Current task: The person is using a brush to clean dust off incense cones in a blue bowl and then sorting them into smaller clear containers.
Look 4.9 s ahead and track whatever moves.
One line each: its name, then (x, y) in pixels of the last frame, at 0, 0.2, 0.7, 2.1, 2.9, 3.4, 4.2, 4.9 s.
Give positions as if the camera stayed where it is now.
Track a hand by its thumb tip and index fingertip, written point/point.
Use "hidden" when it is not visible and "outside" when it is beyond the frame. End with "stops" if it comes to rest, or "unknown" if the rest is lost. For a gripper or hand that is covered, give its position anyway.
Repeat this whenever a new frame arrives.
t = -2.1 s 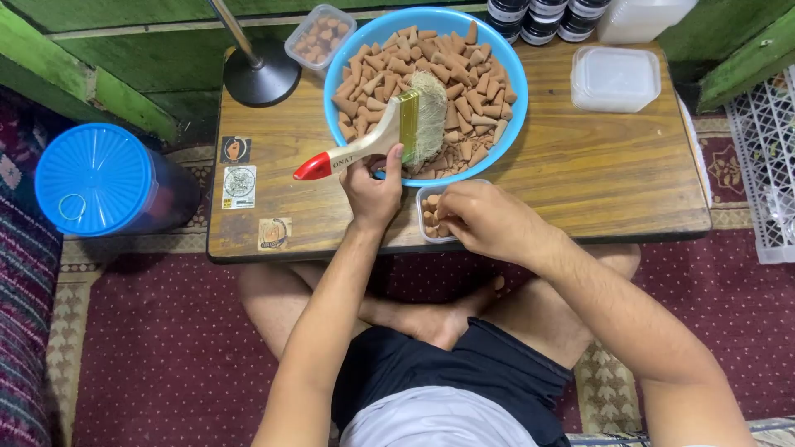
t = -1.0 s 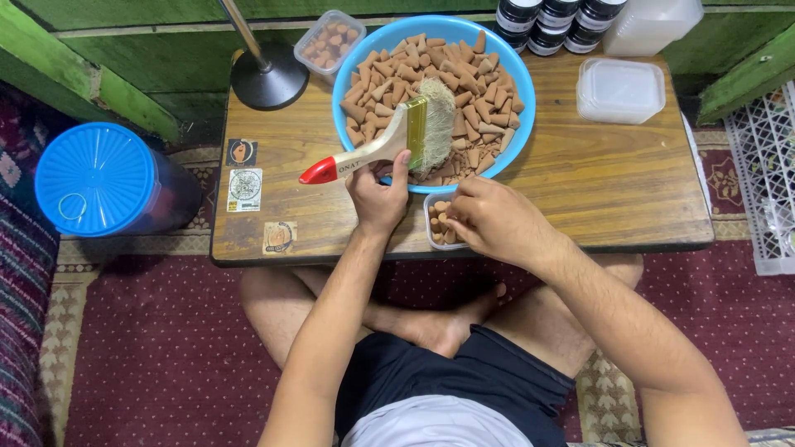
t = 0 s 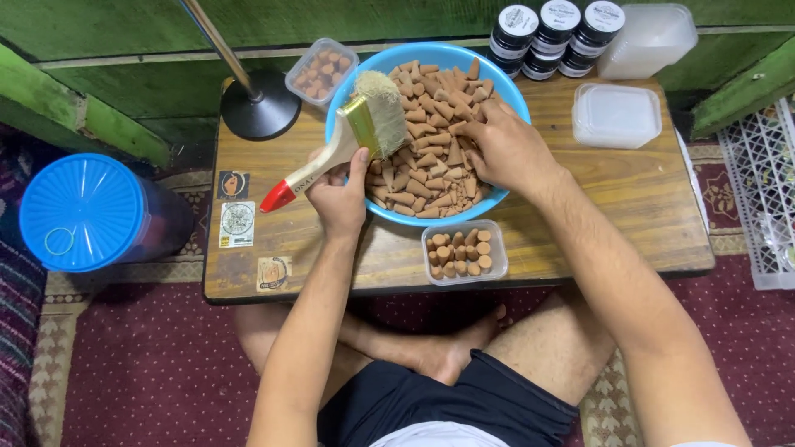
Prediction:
wide paintbrush with red-tipped handle: (348, 137) (343, 138) (353, 126) (383, 128) (367, 117) (376, 124) (382, 130) (370, 122)
brown incense cone: hidden hidden (473, 125) (457, 132) (454, 119) (456, 121) (456, 136) (458, 121)
left hand: (366, 149)/(342, 141) (363, 148)/(337, 132) (350, 136)/(333, 121) (377, 133)/(368, 134) (358, 120)/(356, 127) (370, 128)/(364, 132) (373, 130)/(369, 132) (366, 126)/(362, 128)
right hand: (474, 153)/(466, 134) (474, 153)/(469, 138) (479, 137)/(471, 117) (454, 144)/(456, 116) (462, 128)/(465, 102) (462, 130)/(470, 95) (460, 142)/(465, 112) (465, 128)/(468, 109)

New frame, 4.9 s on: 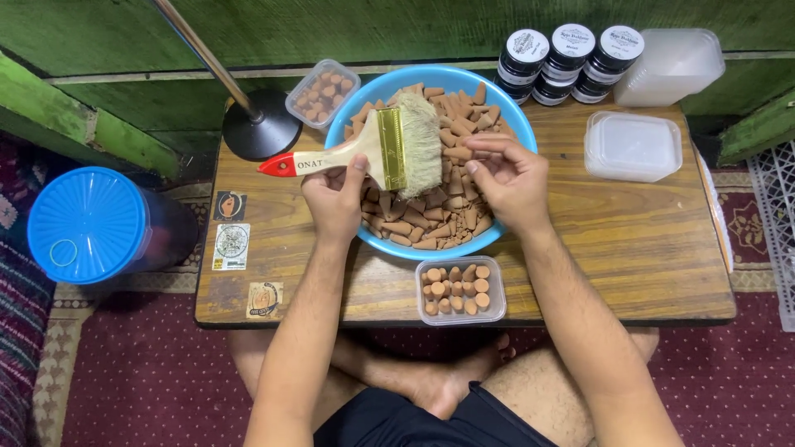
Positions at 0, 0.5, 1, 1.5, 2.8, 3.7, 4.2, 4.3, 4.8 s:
wide paintbrush with red-tipped handle: (368, 153) (372, 155) (371, 155) (370, 155) (377, 159) stops
left hand: (362, 157)/(359, 157) (364, 160)/(362, 165) (363, 160)/(362, 166) (362, 162)/(359, 163) (370, 161)/(368, 170) stops
right hand: (467, 161)/(470, 141) (466, 162)/(465, 148) (464, 163)/(463, 147) (462, 166)/(462, 148) (462, 171)/(477, 128) (460, 172)/(472, 139) (459, 175)/(471, 138) (462, 167)/(476, 127) (458, 174)/(467, 148)

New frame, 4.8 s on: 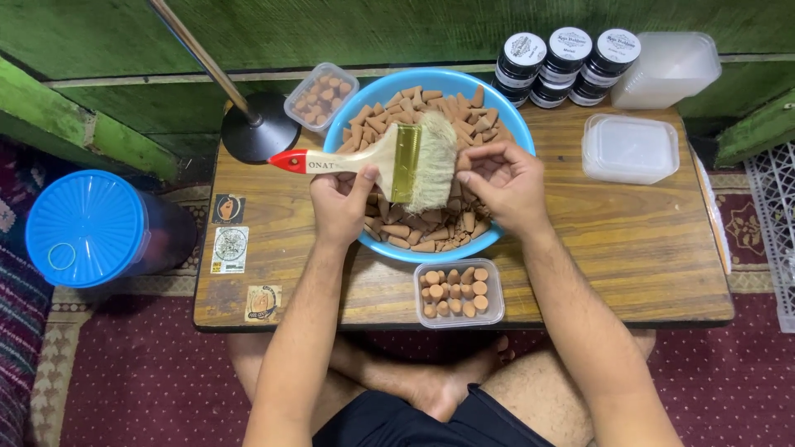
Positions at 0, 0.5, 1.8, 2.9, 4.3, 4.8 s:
brown incense cone: (463, 161) (474, 152) (455, 176) (463, 169) (467, 154) (469, 152)
right hand: (461, 175)/(470, 149) (467, 162)/(480, 139) (454, 188)/(459, 164) (455, 178)/(464, 162) (469, 164)/(474, 142) (474, 160)/(480, 141)

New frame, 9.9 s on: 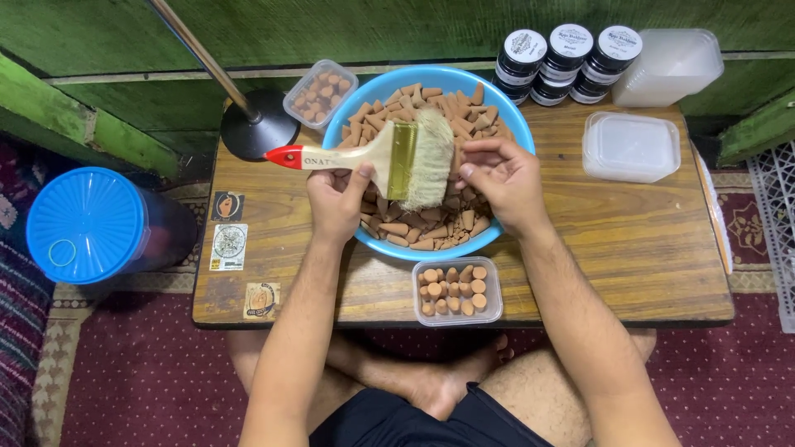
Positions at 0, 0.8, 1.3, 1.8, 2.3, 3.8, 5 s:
brown incense cone: (458, 159) (449, 173) (451, 171) (449, 171) (456, 164) (447, 176) (459, 165)
right hand: (465, 166)/(467, 143) (449, 184)/(449, 161) (452, 182)/(453, 160) (453, 184)/(453, 156) (459, 170)/(461, 146) (450, 187)/(451, 161) (459, 174)/(460, 148)

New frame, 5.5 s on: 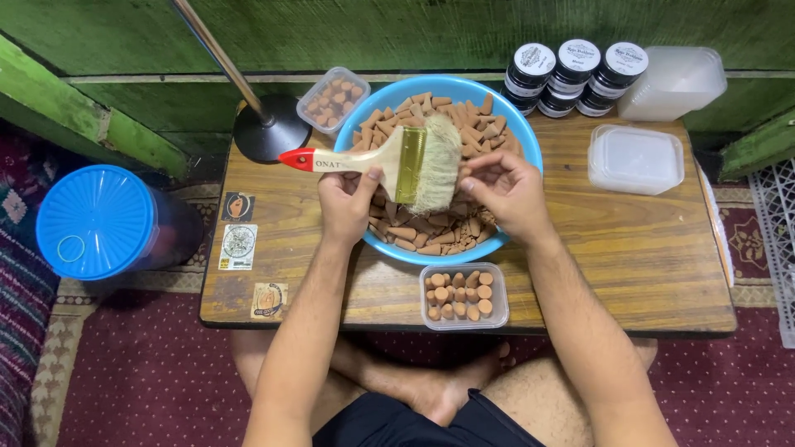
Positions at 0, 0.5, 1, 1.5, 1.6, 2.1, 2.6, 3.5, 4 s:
brown incense cone: (465, 173) (472, 163) (475, 159) (479, 161) (475, 163) (472, 166) (471, 169) (472, 166) (465, 171)
right hand: (463, 181)/(469, 162) (468, 174)/(476, 148) (476, 167)/(480, 151) (478, 168)/(487, 144) (473, 170)/(482, 148) (476, 172)/(479, 158) (472, 175)/(474, 153) (473, 171)/(476, 149) (463, 179)/(465, 151)

